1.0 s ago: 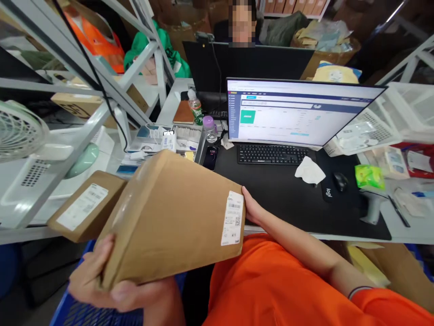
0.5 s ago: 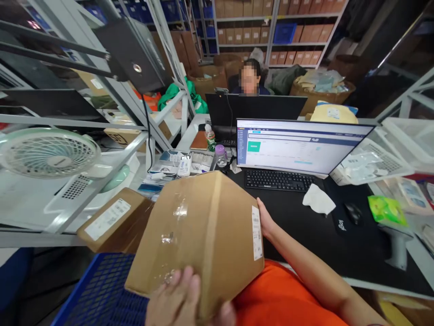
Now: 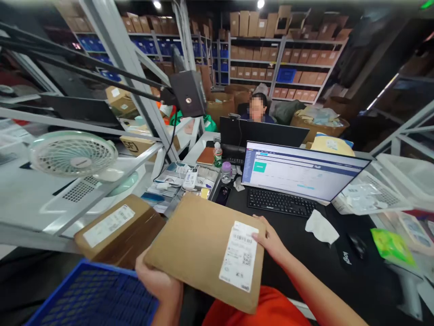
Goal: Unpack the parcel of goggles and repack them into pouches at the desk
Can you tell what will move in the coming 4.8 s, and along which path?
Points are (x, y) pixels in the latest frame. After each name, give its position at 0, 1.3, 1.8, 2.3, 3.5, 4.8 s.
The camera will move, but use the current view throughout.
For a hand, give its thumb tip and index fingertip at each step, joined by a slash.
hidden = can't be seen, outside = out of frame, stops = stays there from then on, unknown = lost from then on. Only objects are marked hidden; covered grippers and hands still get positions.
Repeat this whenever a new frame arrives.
brown cardboard parcel with shipping label: (207, 249) (195, 237) (228, 231) (262, 253) (278, 254) (335, 247)
grey handheld barcode scanner: (409, 287) (409, 287) (409, 287) (409, 287) (412, 279) (389, 280)
left hand: (154, 254)/(155, 250) (165, 230)/(165, 230) (197, 218)/(196, 213) (227, 220)/(222, 219) (249, 241)/(237, 242) (309, 213)/(299, 213)
right hand: (252, 232)/(252, 222) (232, 281)/(228, 231) (261, 290)/(254, 245) (302, 289)/(288, 252) (409, 273)/(410, 276) (397, 285)/(379, 279)

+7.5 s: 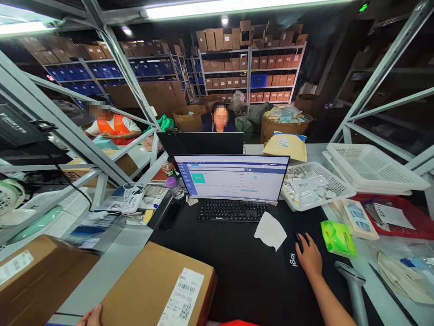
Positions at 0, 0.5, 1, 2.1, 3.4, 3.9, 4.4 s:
brown cardboard parcel with shipping label: hidden hidden hidden (176, 281) (167, 283) (162, 283) (179, 266)
grey handheld barcode scanner: (355, 286) (355, 286) hidden (251, 305) (327, 284) (337, 282) (346, 280)

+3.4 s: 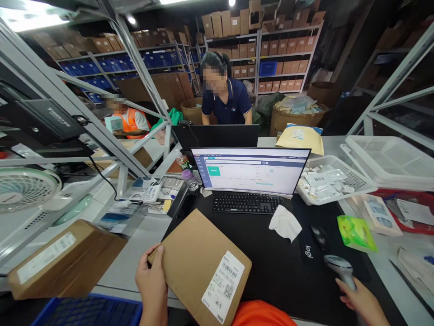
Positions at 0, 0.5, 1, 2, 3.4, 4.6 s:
brown cardboard parcel with shipping label: (201, 264) (192, 264) (206, 250) (199, 236) stops
grey handheld barcode scanner: (344, 274) (354, 273) (364, 272) stops
black computer mouse: (319, 237) (319, 237) (320, 231) (315, 226) stops
left hand: (163, 245)/(159, 246) (153, 261)/(148, 263) (196, 237)/(193, 232) (226, 212)/(222, 209) (228, 212)/(224, 210) (264, 214)/(265, 204)

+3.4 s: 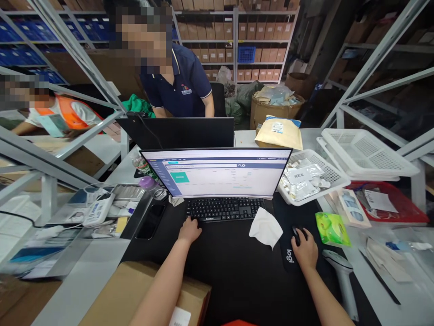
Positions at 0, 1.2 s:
left hand: (200, 228)/(196, 226) (242, 225)/(244, 213)

